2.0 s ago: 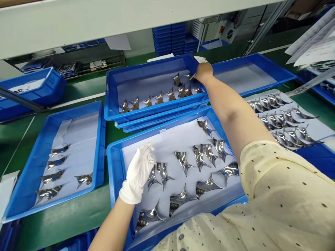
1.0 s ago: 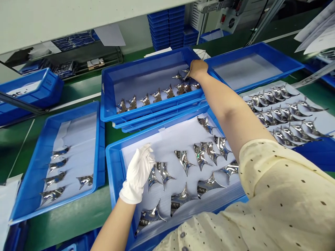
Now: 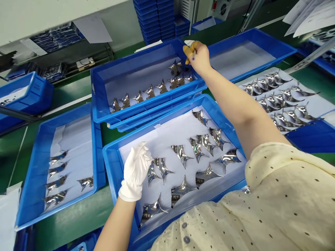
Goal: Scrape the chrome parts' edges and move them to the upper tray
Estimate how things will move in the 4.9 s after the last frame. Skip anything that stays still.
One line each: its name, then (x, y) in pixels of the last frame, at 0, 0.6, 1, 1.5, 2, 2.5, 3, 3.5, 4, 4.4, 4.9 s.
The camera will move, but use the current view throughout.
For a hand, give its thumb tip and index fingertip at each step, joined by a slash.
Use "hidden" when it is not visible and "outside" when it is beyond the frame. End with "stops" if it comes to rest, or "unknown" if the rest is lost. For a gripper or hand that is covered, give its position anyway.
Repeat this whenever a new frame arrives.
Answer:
silver craft knife: hidden (198, 110) (199, 156) (183, 164) (180, 170) (180, 169) (181, 173) (176, 173) (185, 157) (183, 158) (185, 152)
pointed chrome part: (152, 173) (152, 173) (163, 151) (158, 156) (164, 158) (166, 160) (164, 152) (166, 155) (168, 152) (167, 155) (171, 150)
left hand: (137, 144)/(143, 144) (146, 148)/(152, 149) (169, 177)/(168, 162) (154, 185)/(148, 155) (173, 182)/(162, 173) (173, 189)/(162, 177) (156, 171)/(161, 169) (147, 167)/(156, 177) (148, 168)/(161, 166) (154, 165)/(158, 174) (167, 180)/(166, 161)

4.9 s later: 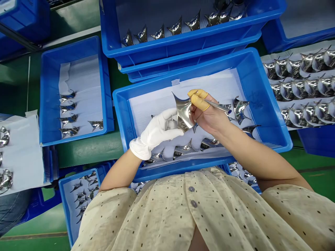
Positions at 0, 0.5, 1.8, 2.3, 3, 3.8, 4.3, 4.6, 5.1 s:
silver craft knife: (215, 105) (210, 116) (204, 121) (203, 117) (200, 121) (209, 116) (196, 122) (197, 125) (233, 7)
pointed chrome part: (184, 113) (170, 106) (159, 103) (166, 106) (173, 116) (165, 106) (161, 104) (152, 102) outside
left hand: (185, 130)/(185, 114) (170, 106)/(174, 111) (159, 101)/(164, 108) (170, 110)/(163, 116) (189, 129)/(169, 134) (162, 104)/(164, 110) (159, 103)/(164, 107) (157, 101)/(159, 106) (154, 95)/(164, 93)
right hand: (189, 97)/(189, 96) (187, 107)/(185, 104) (178, 117)/(182, 111) (182, 111)/(184, 103) (179, 114)/(180, 113) (189, 108)/(185, 102) (175, 121)/(175, 110) (175, 128)/(175, 119) (202, 19)/(212, 13)

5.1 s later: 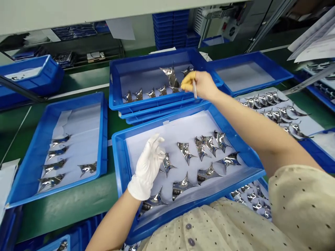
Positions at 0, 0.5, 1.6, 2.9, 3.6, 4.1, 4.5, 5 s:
silver craft knife: (194, 87) hidden (189, 144) (188, 152) (181, 147) (180, 157) stops
pointed chrome part: (172, 77) hidden (178, 85) stops
pointed chrome part: (185, 151) (185, 151) (176, 151) (164, 146) (163, 146) (163, 149) stops
left hand: (151, 140)/(158, 136) (148, 137)/(152, 134) (177, 162)/(179, 158) (161, 152)/(162, 149) (161, 151)/(161, 148) (164, 152)/(163, 150) (166, 153)/(166, 150) (166, 154)/(167, 151)

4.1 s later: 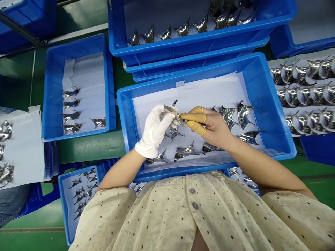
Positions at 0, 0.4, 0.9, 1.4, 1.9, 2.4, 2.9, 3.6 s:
silver craft knife: (194, 123) (195, 122) (195, 121) (194, 123) (196, 124) (195, 121) (201, 107) (194, 124)
left hand: (175, 114)/(173, 112) (177, 115)/(177, 113) (177, 116)/(178, 114) (178, 117)/(177, 116) (178, 117)/(179, 116) (181, 118)/(181, 117) stops
right hand: (187, 124)/(176, 120) (187, 123)/(178, 118) (189, 123)/(181, 120) (188, 124)/(184, 121) (188, 124)/(183, 124) (187, 123)/(185, 119) (202, 108)/(191, 108) (188, 124)/(186, 124)

